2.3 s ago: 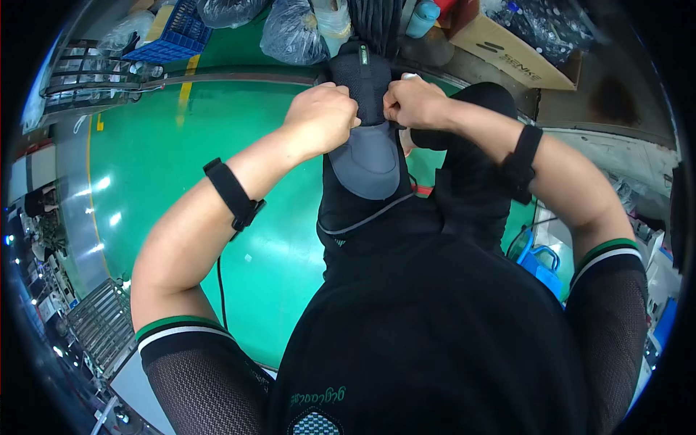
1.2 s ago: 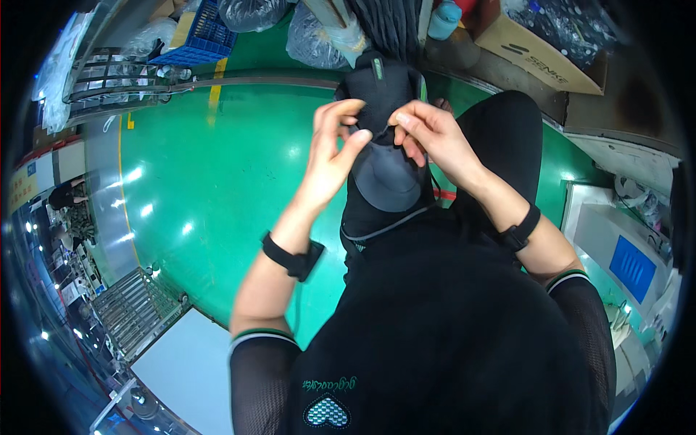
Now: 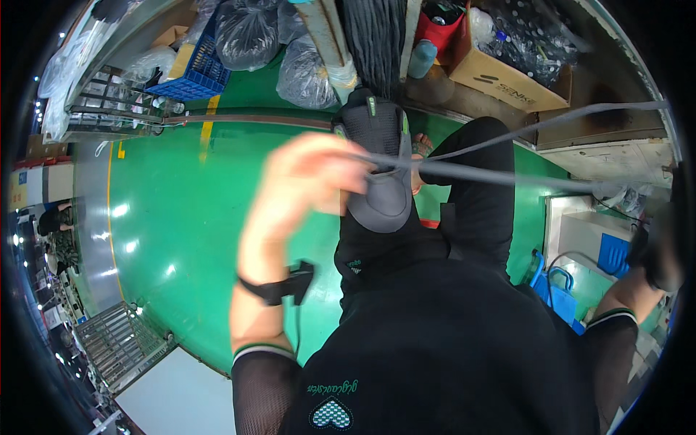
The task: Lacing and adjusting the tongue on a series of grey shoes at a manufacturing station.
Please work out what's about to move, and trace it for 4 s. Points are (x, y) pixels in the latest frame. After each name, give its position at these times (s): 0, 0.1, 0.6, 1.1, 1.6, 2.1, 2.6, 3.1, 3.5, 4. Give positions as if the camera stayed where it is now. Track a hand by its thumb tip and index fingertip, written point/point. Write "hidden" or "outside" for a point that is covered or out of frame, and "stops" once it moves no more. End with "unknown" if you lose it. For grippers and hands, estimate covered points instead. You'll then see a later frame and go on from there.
grey shoe upper: (377, 163) (379, 159) (372, 162) (361, 166) (369, 165) stops
grey shoelace: (408, 163) (382, 155) (363, 169) (343, 183) (365, 176) (369, 169) (376, 166) (373, 168) (373, 168) (364, 170)
left hand: (329, 173)/(332, 147) (203, 179)/(203, 167) (190, 210)/(194, 205) (119, 276)/(119, 282) (326, 180)/(324, 178) (340, 175)/(336, 181) (356, 160)/(341, 167) (351, 167)/(352, 154) (351, 169)/(347, 165) (341, 159)/(340, 157)

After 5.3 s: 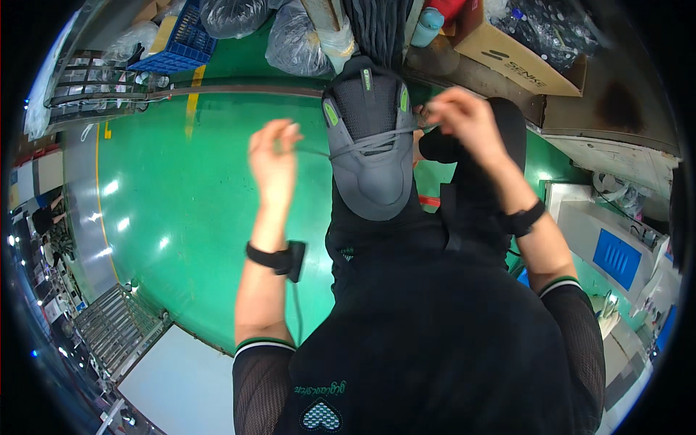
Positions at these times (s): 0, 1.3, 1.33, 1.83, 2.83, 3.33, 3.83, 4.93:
grey shoe upper: (370, 141) (373, 143) (373, 142) (377, 124) (383, 141) (379, 138) stops
left hand: (289, 130)/(286, 123) (345, 144)/(349, 125) (341, 141)/(344, 124) (356, 86)/(357, 89) (369, 121)/(370, 114) (366, 85)/(365, 83) (366, 112)/(364, 99) (363, 127)/(359, 116)
right hand: (435, 107)/(433, 107) (411, 130)/(412, 119) (411, 128)/(413, 118) (371, 204)/(381, 202) (400, 139)/(398, 134) (402, 109)/(400, 103) (392, 109)/(392, 110) (389, 111)/(382, 97)

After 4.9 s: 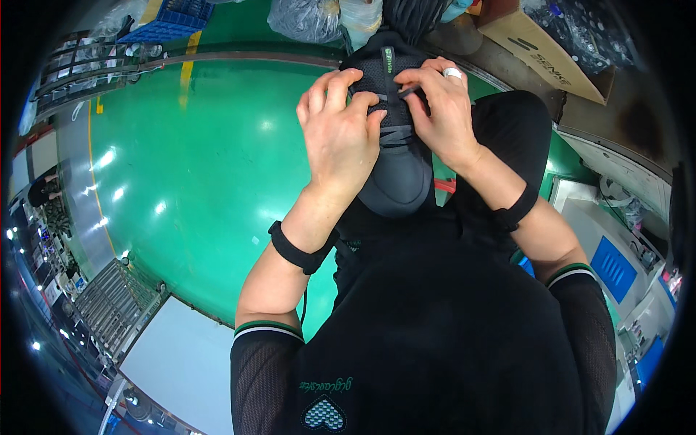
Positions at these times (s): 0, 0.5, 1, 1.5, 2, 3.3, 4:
grey shoelace: (395, 130) (411, 131) (398, 132) (395, 134) (398, 134) (405, 115) (403, 131)
left hand: (379, 115)/(375, 103) (397, 118)/(395, 96) (392, 82)/(381, 81) (390, 88)/(382, 84) (379, 120)/(379, 115) (357, 87)/(362, 83) (389, 140)/(391, 124)
right hand: (409, 98)/(403, 83) (424, 106)/(418, 97) (417, 101)/(412, 95) (405, 107)/(406, 97) (419, 107)/(418, 105) (447, 72)/(432, 77) (418, 131)/(430, 139)

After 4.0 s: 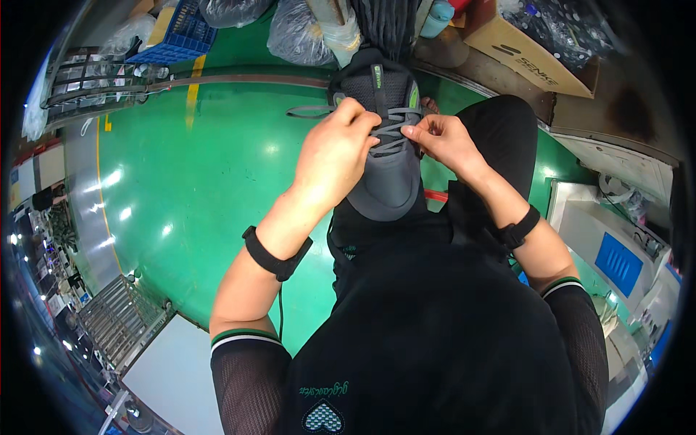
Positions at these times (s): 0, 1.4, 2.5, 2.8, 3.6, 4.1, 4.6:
left hand: (374, 141)/(374, 125) (338, 140)/(345, 121) (360, 142)/(362, 137) (349, 161)/(367, 145) (378, 142)/(375, 138) (322, 135)/(319, 112) (205, 152)/(206, 145)
right hand: (404, 133)/(416, 140) (528, 86)/(517, 83) (400, 121)/(400, 118) (414, 125)/(419, 131) (411, 127)/(415, 124) (425, 121)/(422, 114) (418, 108)/(416, 109)

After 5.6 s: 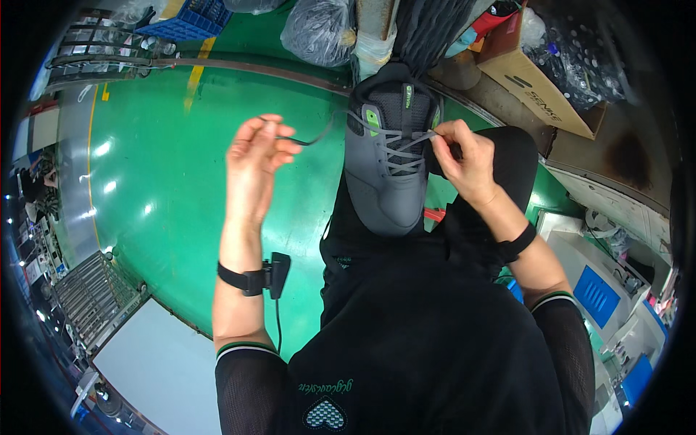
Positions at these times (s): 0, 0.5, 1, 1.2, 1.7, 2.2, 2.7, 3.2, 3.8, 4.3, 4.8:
grey shoe upper: (389, 150) (386, 152) (385, 151) (388, 152) (390, 154) (390, 153) (387, 151) (385, 156) (379, 129) (394, 153) (390, 150)
grey shoelace: (400, 149) (393, 156) (390, 152) (393, 153) (394, 154) (397, 151) (395, 154) (380, 154) (395, 129) (394, 146) (394, 148)
left hand: (270, 125)/(280, 119) (125, 161)/(136, 155) (261, 130)/(261, 123) (352, 131)/(345, 128) (367, 126)/(358, 129) (361, 133)/(377, 116) (356, 137)/(361, 126) (348, 130)/(357, 120) (418, 152)/(431, 150) (351, 107)/(349, 102) (347, 123)/(344, 129)
right hand: (434, 138)/(440, 134) (420, 168)/(431, 170) (440, 120)/(432, 111) (437, 131)/(430, 130) (434, 133)/(437, 137) (434, 120)/(423, 104) (423, 128)/(433, 126) (378, 131)/(373, 120) (487, 118)/(478, 133) (439, 122)/(436, 125) (446, 131)/(440, 115)

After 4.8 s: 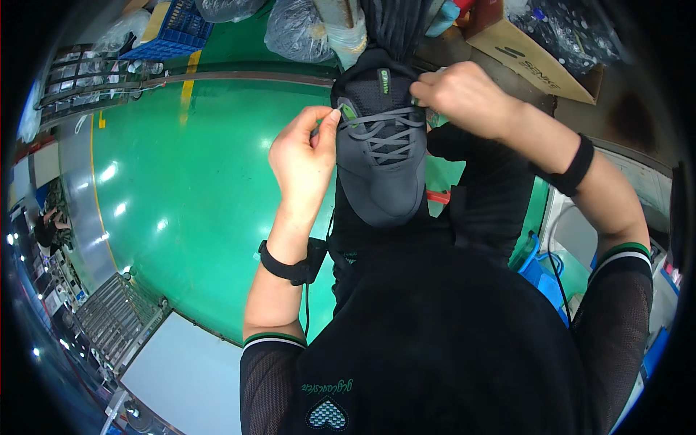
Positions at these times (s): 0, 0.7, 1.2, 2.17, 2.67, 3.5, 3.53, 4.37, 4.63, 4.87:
grey shoe upper: (381, 139) (381, 135) (395, 140) (402, 126) outside hidden hidden hidden hidden hidden
grey shoelace: (385, 136) (387, 136) (390, 138) (424, 113) (551, 299) hidden hidden hidden hidden hidden
left hand: (333, 117)/(331, 123) (350, 114)/(353, 95) (341, 117)/(343, 106) (354, 107)/(360, 107) unknown
right hand: (439, 111)/(430, 95) (412, 107)/(419, 101) (374, 83)/(382, 86) (435, 92)/(430, 84) (407, 219)/(414, 53) unknown

